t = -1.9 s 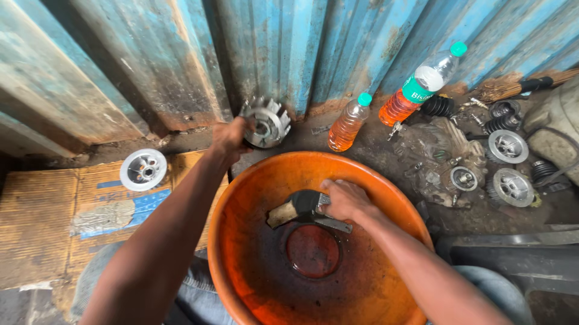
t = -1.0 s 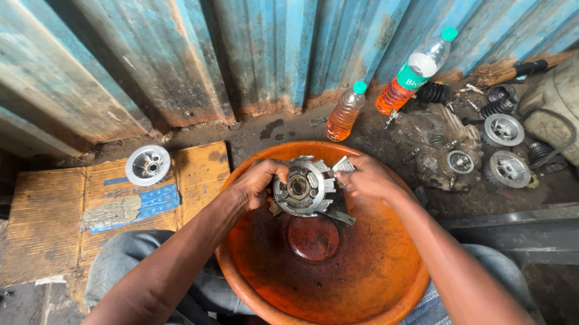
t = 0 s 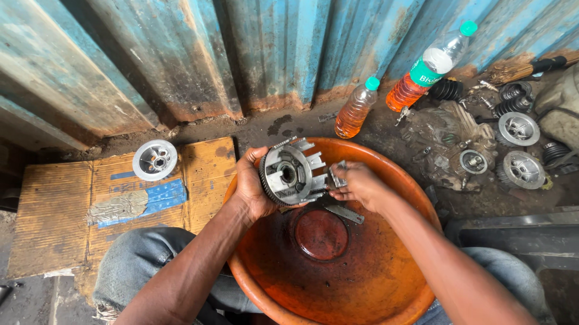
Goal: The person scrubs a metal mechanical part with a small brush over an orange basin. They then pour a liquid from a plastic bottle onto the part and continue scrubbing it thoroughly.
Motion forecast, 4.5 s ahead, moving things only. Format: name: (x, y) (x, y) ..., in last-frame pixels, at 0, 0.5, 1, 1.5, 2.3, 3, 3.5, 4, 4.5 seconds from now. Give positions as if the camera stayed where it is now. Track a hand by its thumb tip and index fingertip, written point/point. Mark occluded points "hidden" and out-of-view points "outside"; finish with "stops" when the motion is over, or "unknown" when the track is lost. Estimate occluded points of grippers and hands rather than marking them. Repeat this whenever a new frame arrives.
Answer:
slotted metal clutch basket with gear rim: (291, 173) (292, 179) (297, 182) (296, 183) (296, 182) (287, 175) (289, 174) (295, 184) (298, 183)
small grey scrubbing brush: (337, 176) (342, 173) (313, 172) (306, 172) (310, 168) (341, 167) (343, 165) (298, 183) (307, 180)
left hand: (265, 145)/(303, 150) (272, 147)/(299, 154) (282, 150)/(306, 160) (283, 150)/(307, 163) (282, 149)/(306, 163) (269, 143)/(295, 154) (267, 141)/(300, 152) (283, 142)/(311, 163) (284, 146)/(312, 167)
right hand: (335, 172)/(334, 169) (339, 183)/(343, 172) (310, 178)/(315, 175) (305, 175)/(307, 168) (310, 172)/(311, 162) (338, 173)/(340, 165) (337, 171)/(340, 165) (297, 190)/(303, 182) (301, 182)/(302, 179)

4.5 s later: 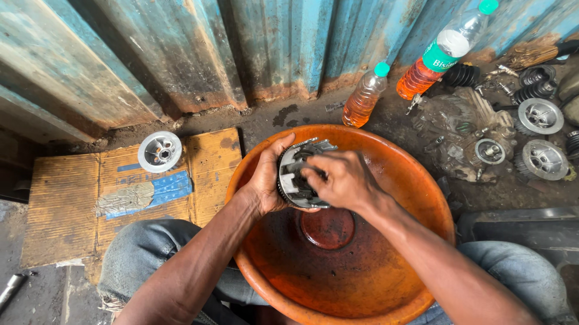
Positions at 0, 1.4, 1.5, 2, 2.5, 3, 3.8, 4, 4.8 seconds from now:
small grey scrubbing brush: (310, 170) (299, 181) (295, 191) (306, 184) (319, 170) (315, 171) (309, 174) (312, 173) (315, 166)
left hand: (287, 136)/(316, 157) (283, 127)/(313, 149) (282, 127)/(311, 146) (282, 127)/(311, 148) stops
right hand: (305, 173)/(306, 169) (297, 187)/(296, 181) (303, 196)/(301, 188) (312, 189)/(305, 183) (328, 176)/(326, 170) (346, 185)/(344, 178) (307, 184)/(319, 187) (311, 180)/(321, 184) (314, 172)/(324, 178)

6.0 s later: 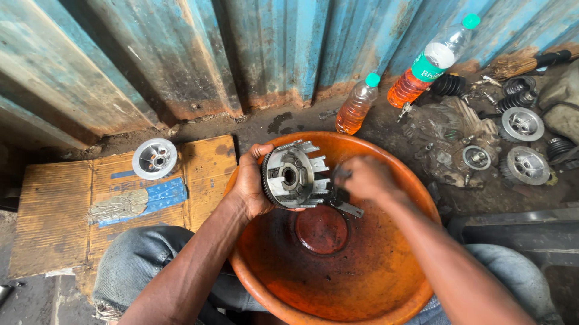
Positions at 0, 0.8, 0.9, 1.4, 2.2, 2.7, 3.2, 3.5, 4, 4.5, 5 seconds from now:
slotted metal clutch basket with gear rim: (294, 175) (299, 180) (298, 184) (298, 182) (299, 183) (300, 184) (301, 183) (299, 187) (289, 176) (305, 200) (317, 217)
small grey scrubbing brush: (342, 174) (308, 164) (309, 169) (314, 164) (306, 169) (301, 172) (312, 162) (305, 185) (311, 177) (323, 173) (334, 169)
left hand: (268, 144)/(303, 154) (282, 150)/(310, 163) (282, 149)/(308, 163) (282, 149)/(308, 164) (276, 146)/(306, 158) (279, 147)/(316, 161) (286, 150)/(314, 162) (286, 152)/(313, 165) (273, 148)/(297, 161) (318, 200)/(304, 164) (333, 242)/(321, 178)
right hand: (336, 181)/(341, 174) (310, 172)/(314, 167) (312, 177)/(317, 173) (313, 173)/(320, 171) (343, 193)/(342, 181) (300, 178)/(302, 172) (306, 167)/(308, 164) (299, 191)/(309, 190) (322, 182)/(322, 184) (344, 183)/(335, 173) (338, 172)/(336, 159)

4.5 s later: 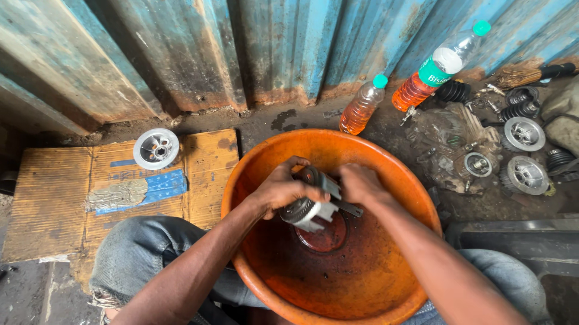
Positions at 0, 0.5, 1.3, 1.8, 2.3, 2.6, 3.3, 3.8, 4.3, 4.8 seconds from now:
slotted metal clutch basket with gear rim: (309, 200) (321, 217) (321, 215) (322, 214) (327, 211) (328, 211) (325, 211) (325, 207) (324, 218) (322, 216)
small grey scrubbing brush: (327, 173) (338, 170) (336, 204) (339, 211) (338, 172) (349, 169) (344, 201) (332, 167) (304, 196) (305, 191)
left hand: (324, 200)/(309, 164) (336, 242)/(325, 179) (313, 233)/(321, 185) (315, 239)/(318, 187) (319, 235)/(322, 189) (320, 234)/(321, 186) (317, 233)/(310, 184) (315, 214)/(311, 178) (298, 193)/(304, 183) (300, 199)/(313, 187)
right hand: (347, 184)/(337, 174) (342, 173)/(340, 161) (342, 213)/(346, 208) (339, 220)/(344, 210) (341, 176)/(346, 167) (348, 176)/(349, 167) (344, 207)/(348, 199) (334, 172)/(335, 160) (321, 205)/(315, 199) (318, 219)/(329, 221)

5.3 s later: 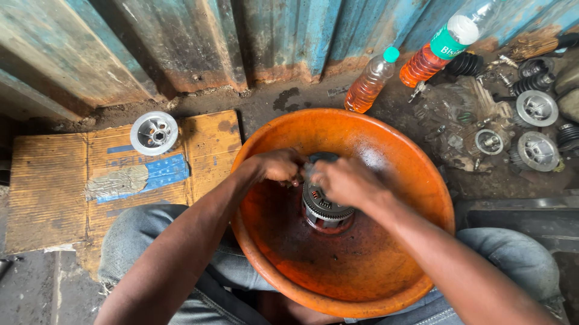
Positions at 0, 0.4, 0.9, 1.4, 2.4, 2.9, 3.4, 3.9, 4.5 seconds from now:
small grey scrubbing brush: (308, 171) (311, 175) (306, 174) (300, 185) (304, 184) (301, 186) (304, 183) (326, 161) (327, 189)
left hand: (297, 182)/(312, 174) (295, 186)/(311, 176) (293, 196)/(310, 173) (290, 196)/(307, 174) (289, 195)/(309, 171) (289, 196)/(309, 171) (288, 193)/(310, 173) (302, 193)/(311, 170) (309, 182)/(318, 166)
right hand: (316, 177)/(320, 174) (321, 180)/(320, 180) (319, 182)/(314, 181) (304, 189)/(307, 192) (315, 187)/(310, 185) (312, 187)/(310, 181) (311, 183)/(310, 176) (334, 164)/(331, 157) (329, 192)/(333, 188)

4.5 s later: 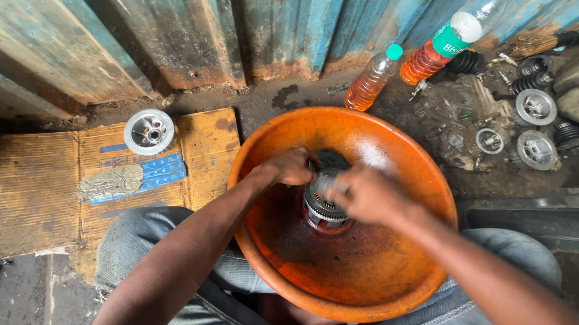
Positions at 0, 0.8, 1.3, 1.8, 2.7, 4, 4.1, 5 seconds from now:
small grey scrubbing brush: (329, 188) (329, 195) (342, 191) (355, 188) (342, 200) (361, 157) (348, 148) (358, 177)
left hand: (311, 181)/(319, 164) (315, 212)/(323, 165) (317, 213)/(324, 165) (318, 211)/(325, 166) (312, 215)/(322, 166) (317, 210)/(322, 167) (320, 205)/(322, 166) (320, 211)/(321, 167)
right hand: (331, 192)/(335, 187) (338, 201)/(344, 198) (343, 200)/(337, 192) (370, 194)/(362, 187) (339, 207)/(348, 203) (363, 163)/(360, 154) (352, 153)/(347, 145) (358, 184)/(365, 185)

